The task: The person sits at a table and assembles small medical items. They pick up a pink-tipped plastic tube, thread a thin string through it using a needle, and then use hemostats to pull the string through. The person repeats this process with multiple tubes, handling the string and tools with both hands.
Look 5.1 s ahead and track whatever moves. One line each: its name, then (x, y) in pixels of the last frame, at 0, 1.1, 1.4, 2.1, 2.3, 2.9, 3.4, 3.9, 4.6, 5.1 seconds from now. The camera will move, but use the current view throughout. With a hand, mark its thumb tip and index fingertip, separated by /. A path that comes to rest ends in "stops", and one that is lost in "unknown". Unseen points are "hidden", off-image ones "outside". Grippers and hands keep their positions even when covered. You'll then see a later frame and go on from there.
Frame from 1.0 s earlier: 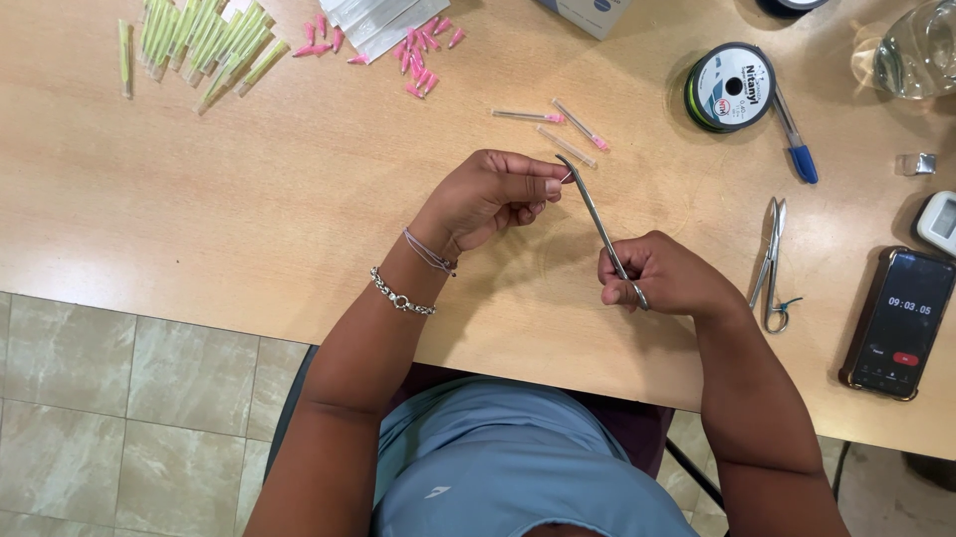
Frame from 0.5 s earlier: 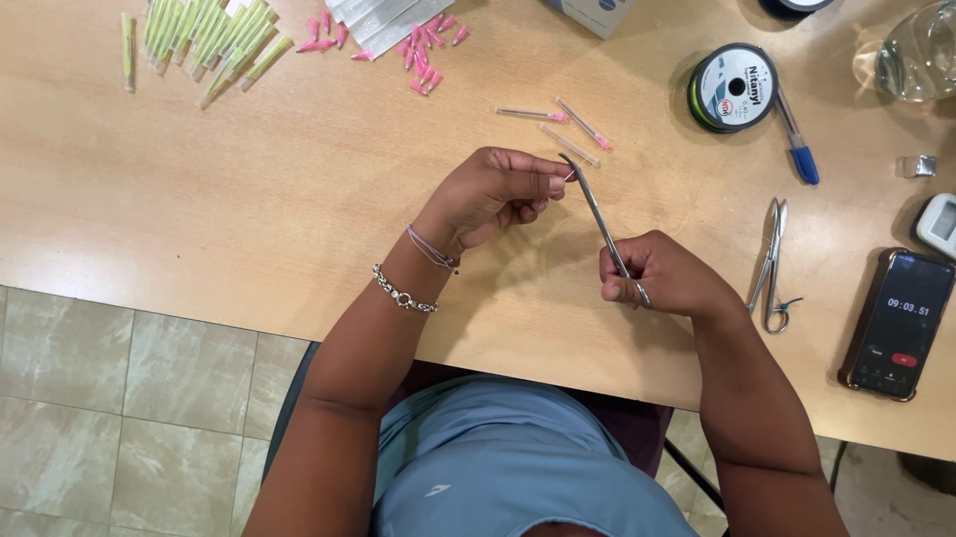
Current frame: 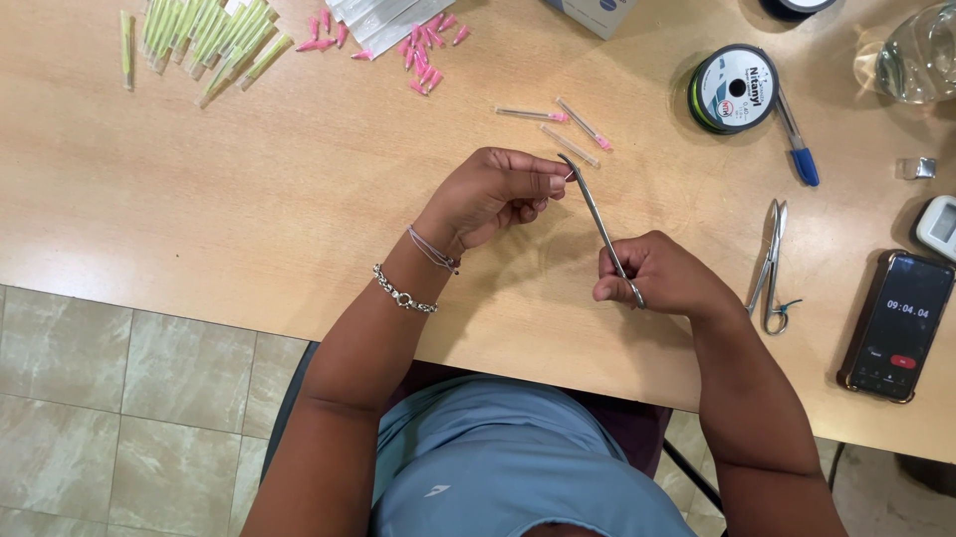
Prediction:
curved steel hemostat: (603, 236) (603, 236) (603, 235) (602, 237) (599, 235) (711, 300) (723, 258) (727, 259) stops
small needle with thin thread: (569, 176) (570, 179) (568, 180) (566, 181) (566, 181) (552, 158) (568, 176) (583, 227) (596, 214) (582, 188)
left hand: (562, 185)/(568, 172) (561, 187)/(568, 172) (558, 190)/(567, 173) (557, 193)/(566, 176) (558, 192)/(567, 175) (548, 175)/(569, 138) (565, 188)/(579, 162) (590, 222)/(595, 214) (594, 221)/(599, 215) (579, 173)/(588, 128)
right hand: (593, 297)/(612, 294) (587, 297)/(606, 295) (588, 297)/(604, 296) (585, 294)/(607, 295) (580, 294)/(603, 296) (674, 368)/(691, 347) (692, 307)/(730, 305) (625, 214)/(624, 200) (631, 183)/(625, 192) (592, 205)/(589, 208)

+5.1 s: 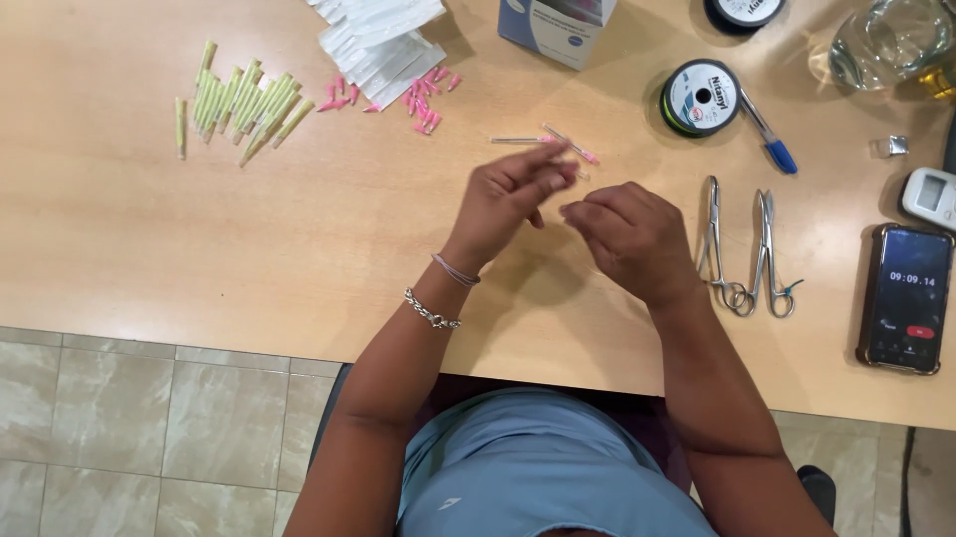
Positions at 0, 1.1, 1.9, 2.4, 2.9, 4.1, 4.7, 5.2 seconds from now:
small needle with thin thread: (568, 194) (578, 195) (580, 194) (580, 187) (596, 196) (579, 201) (573, 240) (572, 241)
left hand: (564, 182)/(567, 144) (559, 193)/(569, 155) (572, 195)/(583, 159) (567, 192)/(575, 149) (581, 220)/(596, 205) (574, 205)/(580, 181) (570, 251)/(568, 211) (565, 249)/(572, 199)
right hand: (577, 207)/(575, 210) (591, 204)/(591, 211) (592, 203)/(593, 210) (589, 201)/(593, 204) (608, 191)/(611, 194) (592, 211)/(582, 206) (580, 251)/(569, 218) (576, 243)/(574, 236)

